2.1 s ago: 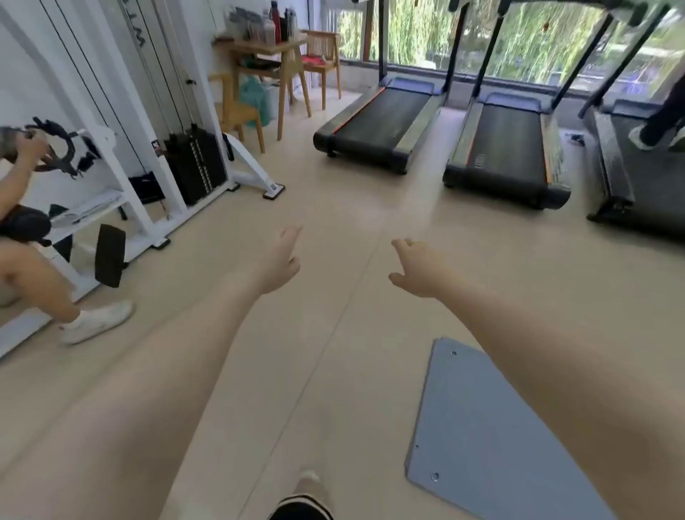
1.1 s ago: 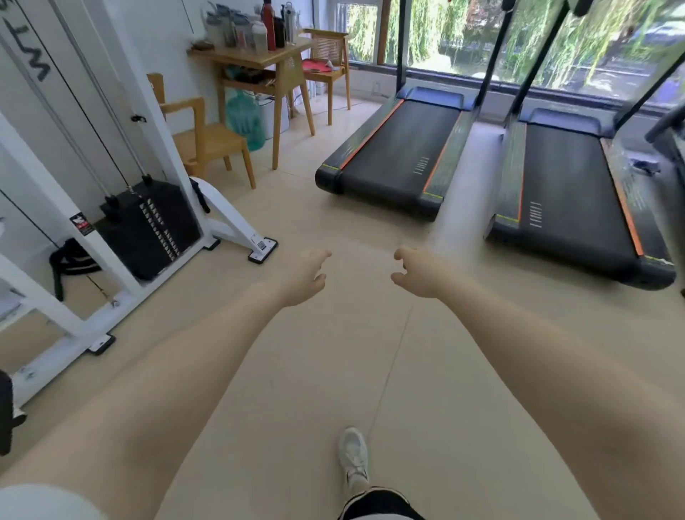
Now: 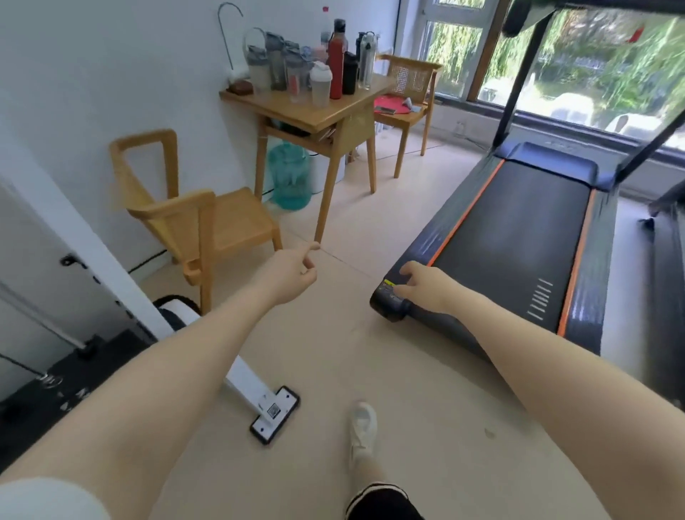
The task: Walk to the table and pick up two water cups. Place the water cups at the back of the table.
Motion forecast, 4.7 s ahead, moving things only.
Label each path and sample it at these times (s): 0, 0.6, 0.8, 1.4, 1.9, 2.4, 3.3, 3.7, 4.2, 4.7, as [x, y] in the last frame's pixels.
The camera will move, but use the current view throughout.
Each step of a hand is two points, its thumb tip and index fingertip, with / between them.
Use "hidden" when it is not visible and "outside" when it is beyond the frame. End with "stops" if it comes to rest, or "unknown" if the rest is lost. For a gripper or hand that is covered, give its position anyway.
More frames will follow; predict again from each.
clear bottle with white lid: [367, 62] [367, 62] [367, 62] [367, 62] [369, 58] [366, 60] outside outside [284, 4] [285, 55]
tall black shaker bottle: hidden [362, 47] [362, 47] [362, 47] [362, 47] [365, 48] outside outside outside outside
left hand: [317, 266]/[322, 239] [335, 105]/[331, 97] [336, 80]/[336, 72] [354, 27]/[354, 16] [381, 39]/[370, 24] [378, 42]/[367, 31] outside outside outside [292, 48]/[278, 33]
right hand: [395, 286]/[401, 270] [365, 117]/[371, 117] [353, 83]/[356, 88] [374, 37]/[375, 40] [378, 23]/[377, 20] [363, 40]/[362, 30] outside outside outside outside

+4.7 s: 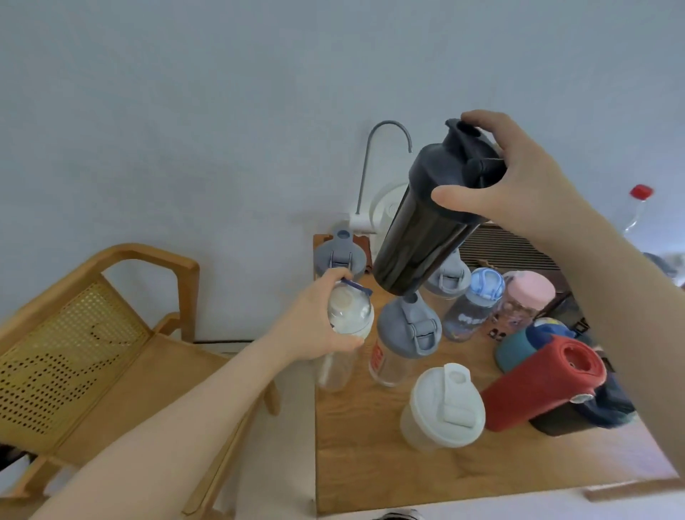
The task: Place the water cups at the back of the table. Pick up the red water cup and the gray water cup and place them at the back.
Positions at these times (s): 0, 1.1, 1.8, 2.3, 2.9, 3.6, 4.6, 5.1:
clear bottle with white lid: [344, 335] [327, 340] stops
tall black shaker bottle: [433, 212] [526, 258] [454, 342] [456, 353] stops
red thermos: [541, 384] [541, 384] [541, 384] [541, 384] [554, 376] outside outside [503, 141]
gray square bottle with dark cap: [573, 316] [573, 316] [573, 316] [573, 316] [573, 316] [603, 308] outside [419, 77]
clear shaker with gray lid: [404, 339] [405, 332] [406, 307] [398, 302] stops
left hand: [367, 335]/[359, 277] [424, 338]/[416, 289] [425, 310]/[419, 258] [527, 297]/[528, 270] [564, 283]/[572, 252] [661, 320]/[603, 267] outside [458, 67]/[415, 1]
right hand: [434, 185]/[456, 110] [539, 237]/[549, 167] [463, 353]/[448, 287] [519, 301]/[513, 271] [561, 363]/[608, 324] outside outside [513, 61]/[551, 33]

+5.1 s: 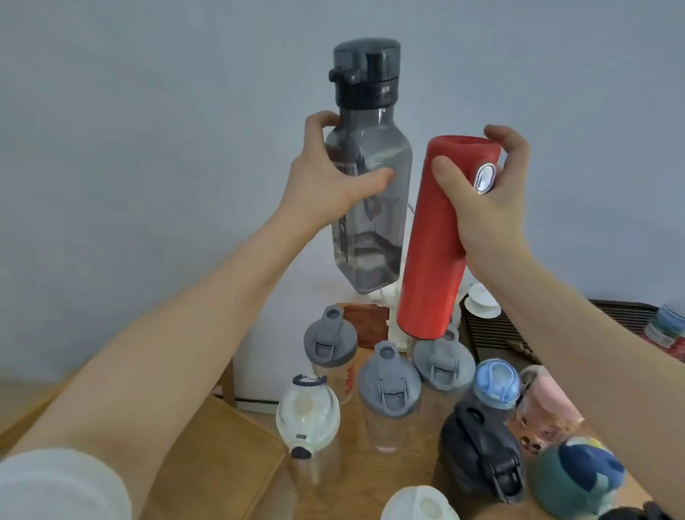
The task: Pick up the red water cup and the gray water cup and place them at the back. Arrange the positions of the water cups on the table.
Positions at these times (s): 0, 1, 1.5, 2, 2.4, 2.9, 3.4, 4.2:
red thermos: [444, 236] [369, 322] [385, 308] [385, 308] [385, 308] [385, 308] [385, 308] [379, 314]
gray square bottle with dark cap: [367, 177] [320, 262] [315, 279] [320, 302] [325, 302] [330, 303] [333, 302] [346, 294]
clear shaker with gray lid: [332, 352] [332, 352] [328, 347] [328, 365] [329, 358] [332, 360] [335, 352] [348, 348]
left hand: [386, 171]/[345, 121] [333, 275]/[322, 240] [325, 292]/[314, 258] [328, 322]/[324, 284] [321, 303]/[331, 280] [323, 315]/[338, 293] [317, 313]/[326, 289] [337, 372]/[325, 295]
right hand: [438, 163]/[482, 131] [361, 315]/[376, 282] [306, 324]/[322, 296] [315, 370]/[306, 321] [309, 364]/[316, 304] [310, 365]/[317, 309] [308, 356]/[335, 300] [372, 324]/[378, 285]

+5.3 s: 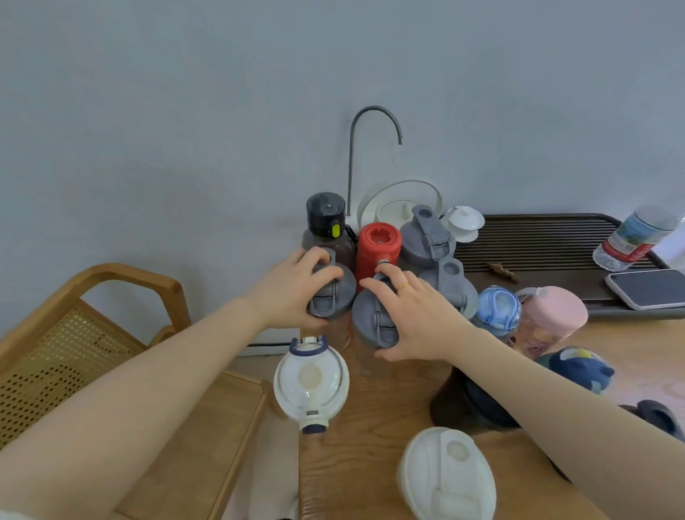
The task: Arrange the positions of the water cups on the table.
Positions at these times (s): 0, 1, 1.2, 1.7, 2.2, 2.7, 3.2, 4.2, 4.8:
clear bottle with white lid: [312, 388] [312, 388] [312, 388] [312, 388] [312, 388] [312, 388] [312, 388] [327, 397] [367, 455]
tall black shaker bottle: [471, 401] [471, 401] [471, 401] [471, 401] [471, 401] [471, 401] [471, 401] [477, 393] [475, 381]
clear shaker with gray lid: [331, 295] [321, 306] [321, 305] [329, 303] [327, 305] [318, 310] stops
clear shaker with gray lid: [376, 324] [382, 318] [382, 318] [379, 322] [385, 316] [391, 322] [383, 305] stops
clear shaker with gray lid: [449, 289] [449, 289] [449, 289] [449, 289] [449, 289] [441, 311] [447, 316] stops
left hand: [322, 322]/[333, 276] [329, 281]/[334, 257] [331, 282]/[333, 265] [333, 335]/[340, 262] [353, 308]/[345, 248] [396, 331]/[403, 271] [415, 290]/[410, 230] [374, 405]/[329, 322] [410, 488]/[388, 396]
right hand: [374, 353]/[359, 276] [370, 264]/[372, 221] [369, 259]/[374, 214] [377, 354]/[377, 262] [401, 301]/[421, 238] [439, 323]/[441, 253] [434, 254]/[439, 204] [483, 425]/[467, 334] [469, 400]/[466, 300]

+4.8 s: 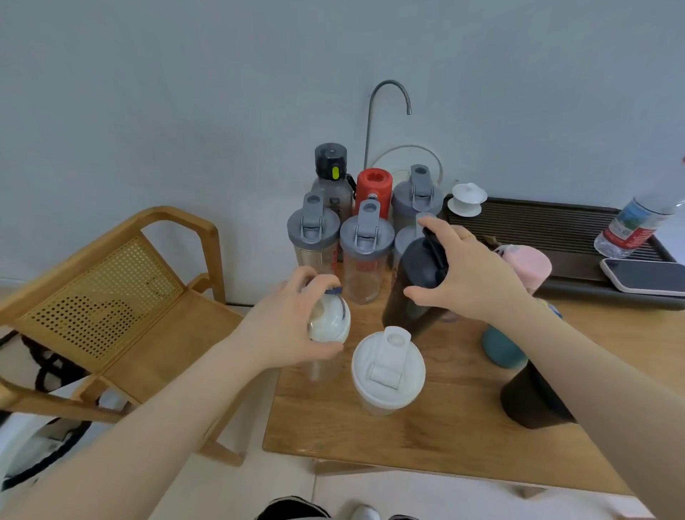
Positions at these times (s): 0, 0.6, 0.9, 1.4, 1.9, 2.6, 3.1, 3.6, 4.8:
clear bottle with white lid: [325, 332] [324, 340] [318, 346] [318, 346] [320, 351] [305, 279] stops
tall black shaker bottle: [417, 284] [336, 268] [332, 269] [354, 279] [343, 279] [342, 293] [356, 291] stops
shaker cup with white lid: [387, 371] [387, 371] [387, 371] [384, 360] [376, 355] [376, 355] [379, 358] [386, 326] [425, 317]
short black shaker bottle: [537, 397] [537, 397] [537, 397] [537, 397] [537, 397] [537, 397] [537, 397] [537, 397] [445, 389]
left hand: [346, 343]/[344, 280] [335, 352]/[342, 287] [323, 299]/[337, 276] [363, 300]/[368, 247] [296, 377]/[347, 313] [294, 284]/[318, 233] [313, 293]/[337, 232] [313, 296]/[336, 235] [465, 429]/[468, 336]
right hand: [404, 289]/[416, 215] [322, 284]/[336, 234] [369, 263]/[373, 244] [371, 377]/[399, 316] [352, 308]/[328, 256] [338, 304]/[340, 247] [375, 390]/[390, 309] [384, 348]/[402, 282] [478, 318]/[470, 292]

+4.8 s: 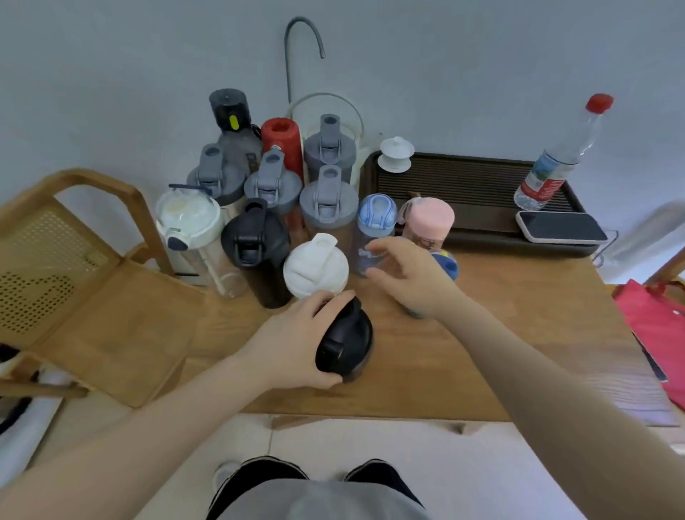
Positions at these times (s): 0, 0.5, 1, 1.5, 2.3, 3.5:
shaker cup with white lid: [317, 270] [316, 277] [364, 284] [374, 280] [385, 276] [374, 273]
short black shaker bottle: [344, 340] [352, 345] [325, 300] [328, 277] [325, 259] [325, 259]
small teal bottle with blue lid: [437, 273] [437, 273] [437, 273] [437, 273] [426, 284] [421, 285]
left hand: [346, 374]/[355, 287] [356, 385]/[359, 297] [338, 337]/[320, 250] [329, 314]/[306, 245] [356, 311]/[381, 251] [334, 290]/[341, 224]
right hand: [366, 268]/[364, 244] [313, 290]/[307, 258] [365, 307]/[367, 258] [383, 300]/[373, 253] [418, 291]/[440, 248] [414, 295]/[461, 250]

